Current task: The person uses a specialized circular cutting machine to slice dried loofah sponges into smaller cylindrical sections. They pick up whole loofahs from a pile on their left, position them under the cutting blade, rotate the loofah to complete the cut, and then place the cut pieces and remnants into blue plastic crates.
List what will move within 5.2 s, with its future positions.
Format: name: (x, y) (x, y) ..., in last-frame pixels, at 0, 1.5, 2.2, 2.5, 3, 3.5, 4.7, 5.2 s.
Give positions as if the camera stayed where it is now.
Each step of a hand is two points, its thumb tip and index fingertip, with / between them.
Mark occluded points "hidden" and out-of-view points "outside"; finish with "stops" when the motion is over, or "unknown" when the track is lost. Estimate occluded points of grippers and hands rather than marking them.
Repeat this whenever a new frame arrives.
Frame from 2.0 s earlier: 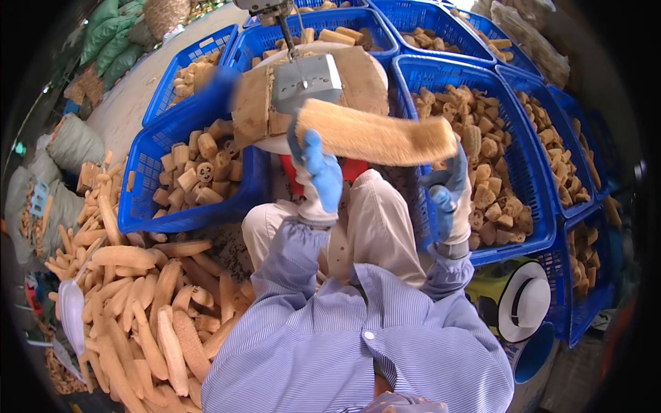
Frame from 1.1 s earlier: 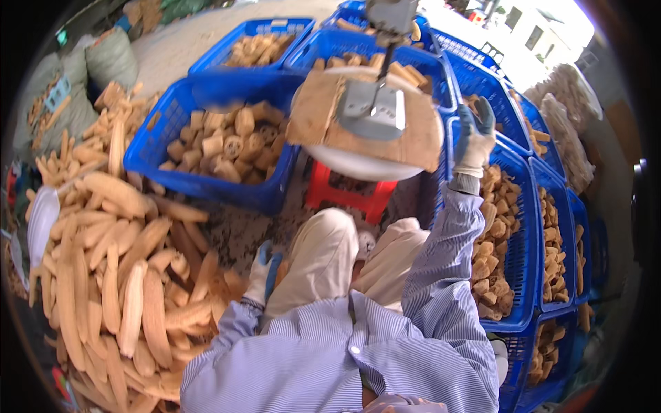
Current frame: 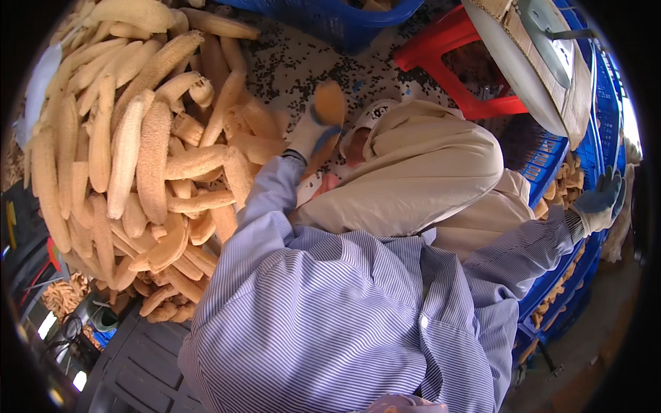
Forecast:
straight pale loofah: hidden (467, 41) (485, 115) (538, 94) (537, 65) (538, 53) (539, 184) (499, 25)
long curved loofah: (326, 122) (620, 234) (550, 251) stops
left hand: (333, 126)/(317, 104) (550, 100)/(543, 96) (561, 145)/(560, 155) (560, 72)/(558, 53) (546, 47)/(546, 35) (546, 27)/(542, 20) (582, 228)/(596, 192) outside
right hand: (613, 180)/(618, 178) (558, 293)/(566, 267) (532, 205)/(595, 196) (560, 137)/(590, 112) (556, 81)/(574, 62) (559, 61)/(573, 56) (581, 226)/(575, 203) (569, 103)/(578, 90)

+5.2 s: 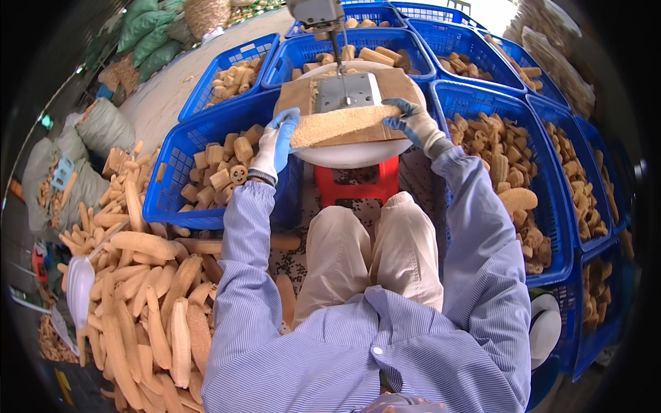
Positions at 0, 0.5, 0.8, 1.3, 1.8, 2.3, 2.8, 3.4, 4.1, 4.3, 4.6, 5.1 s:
straight pale loofah: (344, 123) (327, 118) (328, 115) (302, 116) (414, 145) (497, 137) (392, 57) stops
long curved loofah: (513, 200) (513, 200) (513, 200) (513, 200) (513, 200) (513, 200) (513, 200) (504, 203) (527, 194) (512, 214) (511, 193) (393, 191)
left hand: (295, 116)/(296, 112) (286, 111)/(285, 111) (287, 104)/(288, 106) (269, 120)/(266, 108) (381, 168)/(364, 123) (397, 181)/(379, 142) (410, 182)/(401, 148) (404, 184)/(401, 159) (396, 191)/(397, 165) (400, 191)/(400, 165) (406, 190)/(400, 162) (334, 153)/(326, 131)
right hand: (381, 124)/(380, 106) (359, 108)/(365, 100) (360, 102)/(368, 97) (393, 98)/(397, 93) (464, 152)/(449, 142) (521, 157)/(528, 139) (460, 138)/(484, 124) (470, 216)/(500, 220) (503, 207)/(511, 197) (509, 208)/(514, 207) (492, 224)/(509, 205) (474, 199)/(449, 168)

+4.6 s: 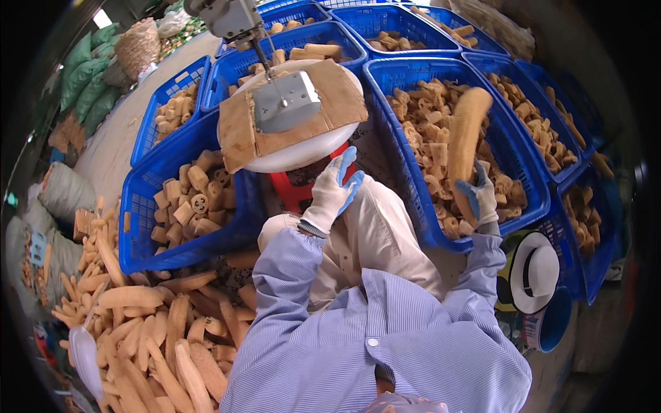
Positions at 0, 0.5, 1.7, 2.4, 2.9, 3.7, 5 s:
long curved loofah: (464, 145) (362, 169) (319, 82) (320, 77) (344, 73) (483, 137) (302, 95)
left hand: (362, 173)/(349, 147) (280, 155)/(269, 137) (283, 110)/(282, 108) (278, 101)/(277, 100) (291, 105)/(290, 107) (426, 142)/(418, 129) (263, 111)/(252, 107)
right hand: (457, 182)/(470, 159) (431, 162)/(398, 140) (311, 105)/(298, 83) (302, 102)/(304, 82) (328, 102)/(324, 76) (436, 172)/(432, 126) (307, 120)/(293, 89)

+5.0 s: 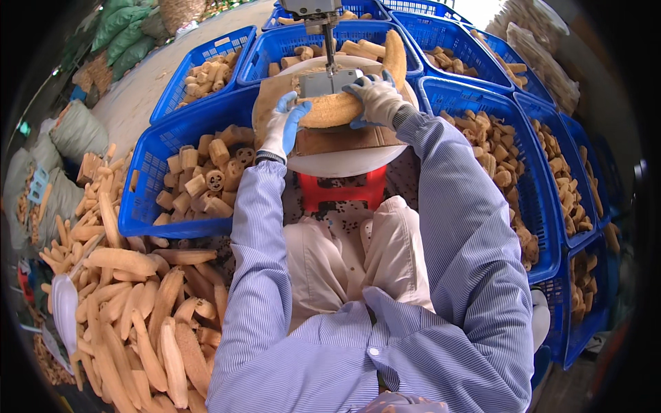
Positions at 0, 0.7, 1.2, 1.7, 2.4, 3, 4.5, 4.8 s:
long curved loofah: (364, 101) (364, 93) (360, 93) (363, 92) (360, 90) (362, 87) (386, 98) (382, 96)
left hand: (312, 103)/(298, 94) (309, 94)/(305, 89) (302, 86)/(302, 84) (299, 86)/(302, 84) (293, 81)/(297, 81) (294, 82)/(297, 80) (330, 112)/(329, 111) (326, 108)/(325, 107)
right hand: (355, 126)/(347, 87) (353, 114)/(346, 79) (349, 111)/(345, 75) (353, 108)/(346, 76) (348, 105)/(343, 76) (349, 102)/(345, 73) (357, 124)/(350, 91) (359, 117)/(348, 86)

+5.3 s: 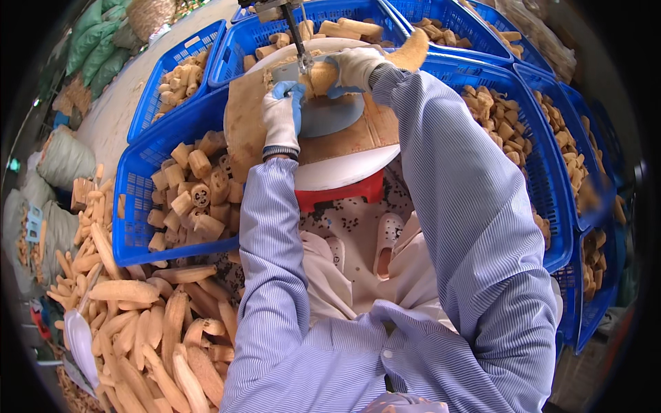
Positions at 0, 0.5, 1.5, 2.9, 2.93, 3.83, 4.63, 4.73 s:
long curved loofah: (370, 68) (432, 133) (437, 138) (348, 77) (346, 77) (360, 65) (360, 88) (356, 90)
left hand: (302, 86)/(300, 85) (345, 124)/(344, 120) (368, 167)/(357, 129) (281, 86)/(276, 85) (281, 86)/(276, 86) (221, 82)/(224, 89) (309, 114)/(304, 110) (305, 113)/(301, 109)
right hand: (331, 94)/(332, 63) (408, 150)/(400, 103) (433, 159)/(414, 109) (344, 105)/(325, 66) (343, 104)/(324, 65) (349, 91)/(334, 57) (347, 112)/(336, 86) (345, 107)/(331, 86)

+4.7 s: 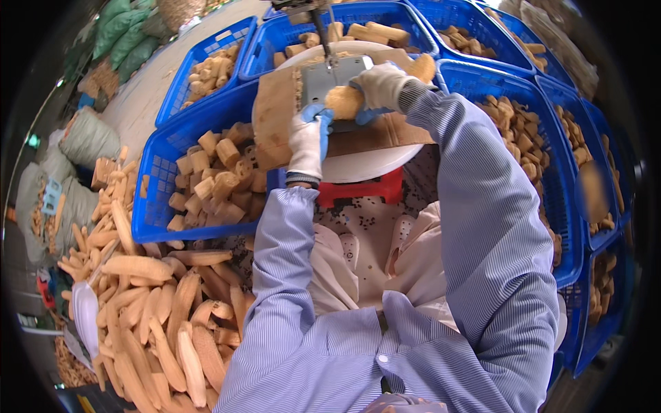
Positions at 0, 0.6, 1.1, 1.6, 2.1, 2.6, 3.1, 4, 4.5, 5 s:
long curved loofah: (382, 91) (380, 82) (375, 81) (384, 72) (529, 194) (474, 189) (327, 121) (309, 97) (305, 92) (219, 39)
small loofah tip: hidden hidden hidden hidden hidden hidden hidden hidden (355, 77) (443, 91)
left hand: (333, 110)/(329, 105) (329, 99)/(326, 97) (328, 90)/(326, 91) (317, 86)/(317, 87) (487, 183)/(491, 176) (453, 186)/(446, 157) (287, 138)/(266, 110) (272, 84)/(260, 77) (260, 85)/(251, 82) (220, 62)/(175, 64)
right hand: (371, 107)/(358, 86) (359, 105)/(359, 77) (356, 102)/(363, 77) (353, 97)/(365, 75) (517, 173)/(516, 168) (479, 204)/(487, 145) (378, 117)/(372, 94) (354, 93)/(357, 81) (354, 85)/(357, 82) (446, 99)/(447, 91)

